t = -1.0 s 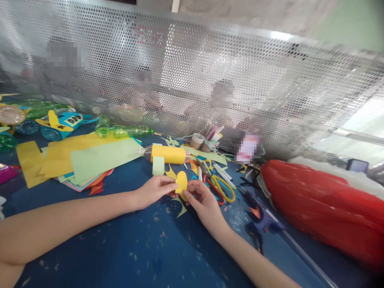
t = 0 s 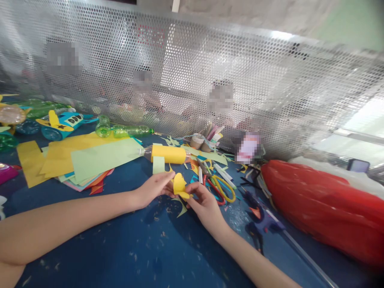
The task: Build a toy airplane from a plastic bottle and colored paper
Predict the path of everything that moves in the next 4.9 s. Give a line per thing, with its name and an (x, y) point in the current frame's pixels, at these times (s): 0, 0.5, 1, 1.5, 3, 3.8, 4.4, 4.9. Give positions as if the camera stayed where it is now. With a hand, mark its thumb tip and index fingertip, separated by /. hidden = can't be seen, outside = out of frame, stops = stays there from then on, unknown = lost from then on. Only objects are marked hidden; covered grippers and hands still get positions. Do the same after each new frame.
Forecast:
rounded yellow paper cutouts: (179, 186) (181, 188) (173, 178) (159, 170) (156, 178) stops
yellow paper strip: (173, 175) (173, 175) (173, 175) (173, 175) (184, 205) (187, 222) stops
white marker pen: (200, 175) (200, 175) (200, 175) (200, 175) (200, 175) (197, 171) (194, 181) (200, 201)
left hand: (176, 172)/(182, 183) (183, 190)/(184, 189) (173, 183)/(175, 162) (164, 171)/(166, 173) (187, 220)/(191, 217) (183, 199)/(189, 204) (184, 197)/(185, 189) (183, 205)/(183, 208)
right hand: (183, 193)/(187, 193) (183, 196)/(184, 191) (188, 191)/(186, 183) (191, 193)/(185, 185) (214, 176)/(210, 173) (204, 182)/(197, 177) (215, 172)/(215, 167) (185, 192)/(192, 200)

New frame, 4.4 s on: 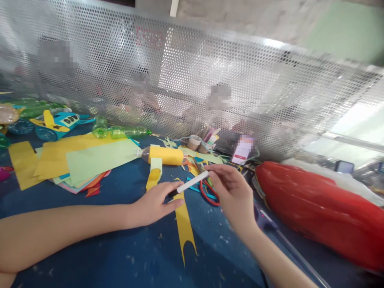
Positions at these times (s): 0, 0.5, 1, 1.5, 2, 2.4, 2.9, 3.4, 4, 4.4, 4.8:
white marker pen: (191, 182) (198, 202) (208, 190) (197, 188) (195, 189) (194, 188) (199, 188) (201, 187) (203, 183) (193, 192) (185, 191)
left hand: (182, 198)/(183, 190) (181, 206)/(180, 209) (177, 207)/(179, 206) (175, 218)/(181, 210) (176, 219)/(180, 212) (176, 220)/(181, 212) (176, 219)/(182, 210) (175, 219)/(183, 211) (168, 196)/(173, 189) (165, 198)/(174, 192) (163, 201)/(173, 191)
right hand: (211, 173)/(212, 168) (182, 193)/(189, 201) (199, 181)/(201, 191) (189, 187)/(197, 196) (187, 189)/(195, 198) (186, 189)/(194, 197) (194, 188)/(202, 196) (196, 188)/(205, 196) (205, 186)/(205, 189) (192, 194)/(195, 201) (184, 194)/(188, 198)

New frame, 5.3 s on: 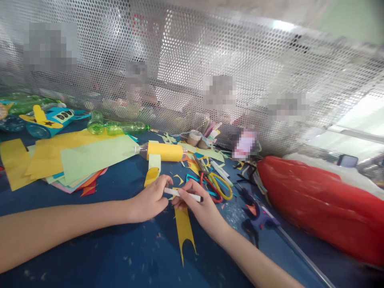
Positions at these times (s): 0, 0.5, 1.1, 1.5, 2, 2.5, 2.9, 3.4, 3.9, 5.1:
yellow paper strip: (184, 223) (184, 223) (181, 217) (172, 192) (176, 195) (171, 194) (171, 194) (173, 195) (170, 193) (159, 187)
white marker pen: (183, 194) (224, 173) stops
red and yellow scissors: (209, 179) (209, 179) (208, 178) (200, 186) (190, 195) stops
left hand: (163, 198)/(173, 187) (180, 201)/(177, 184) (177, 200)/(178, 187) (179, 170)/(180, 172) (177, 168)/(176, 172) (177, 168)/(176, 171) (176, 169)/(174, 173) (178, 170)/(176, 172) (176, 169)/(177, 170) (172, 165)/(170, 169)
right hand: (179, 188)/(185, 195) (217, 171)/(217, 166) (210, 182)/(214, 183) (196, 186)/(184, 190) (188, 198)/(184, 206) (186, 201)/(187, 209) (186, 201)/(190, 210) (187, 200)/(190, 214) (187, 199)/(189, 213) (185, 196)/(193, 208)

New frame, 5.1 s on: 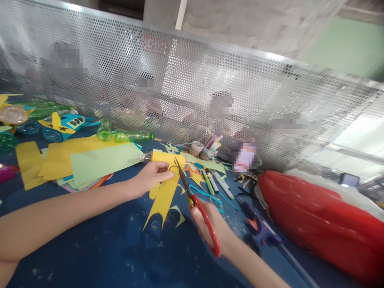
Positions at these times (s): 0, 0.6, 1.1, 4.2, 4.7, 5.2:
yellow paper strip: (164, 194) (159, 184) (157, 182) (155, 168) (157, 160) (157, 157)
left hand: (177, 174)/(174, 178) (175, 169)/(172, 173) (176, 169)/(172, 174) (175, 169)/(168, 195) (174, 168)/(166, 185) (173, 166)/(165, 183)

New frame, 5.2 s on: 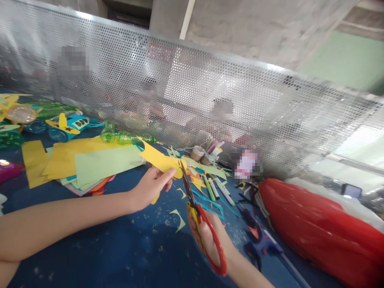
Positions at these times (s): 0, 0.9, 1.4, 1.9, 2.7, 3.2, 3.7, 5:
yellow paper strip: (161, 160) (164, 154) (163, 154) (166, 155) (170, 158) (180, 186) (180, 192) (176, 163)
red and yellow scissors: (194, 206) (193, 207) (192, 207) (192, 207) (193, 208) (210, 197) (215, 193) (202, 199)
left hand: (176, 170)/(168, 187) (173, 165)/(169, 179) (173, 165)/(169, 178) (175, 169)/(174, 180) (178, 175)/(175, 185) (185, 197)/(180, 208) (181, 188)/(181, 181) (175, 166)/(177, 170)
right hand: (201, 222)/(195, 230) (197, 223)/(194, 229) (195, 220)/(194, 229) (198, 224)/(192, 231) (195, 219)/(191, 229) (188, 204)/(201, 208) (192, 200)/(204, 200) (198, 205)/(197, 216)

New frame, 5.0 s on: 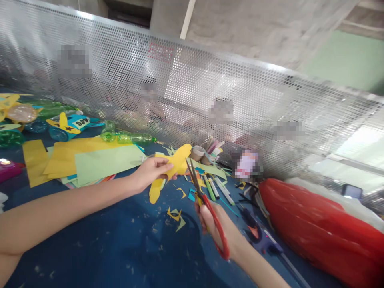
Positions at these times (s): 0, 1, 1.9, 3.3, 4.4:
rounded yellow paper cutouts: (156, 191) (156, 191) (156, 191) (156, 191) (164, 192)
yellow paper strip: (176, 162) (182, 173) (173, 175) hidden hidden
red and yellow scissors: (202, 198) (196, 202) (201, 198) (200, 201) (192, 187)
left hand: (176, 165)/(177, 170) (180, 175)/(179, 182) (176, 171)/(175, 177) (163, 179)/(164, 176) (160, 192)/(166, 191)
right hand: (198, 204)/(197, 216) (191, 211)/(195, 221) (193, 199)/(203, 213) (197, 195)/(192, 188) (194, 203)/(185, 192)

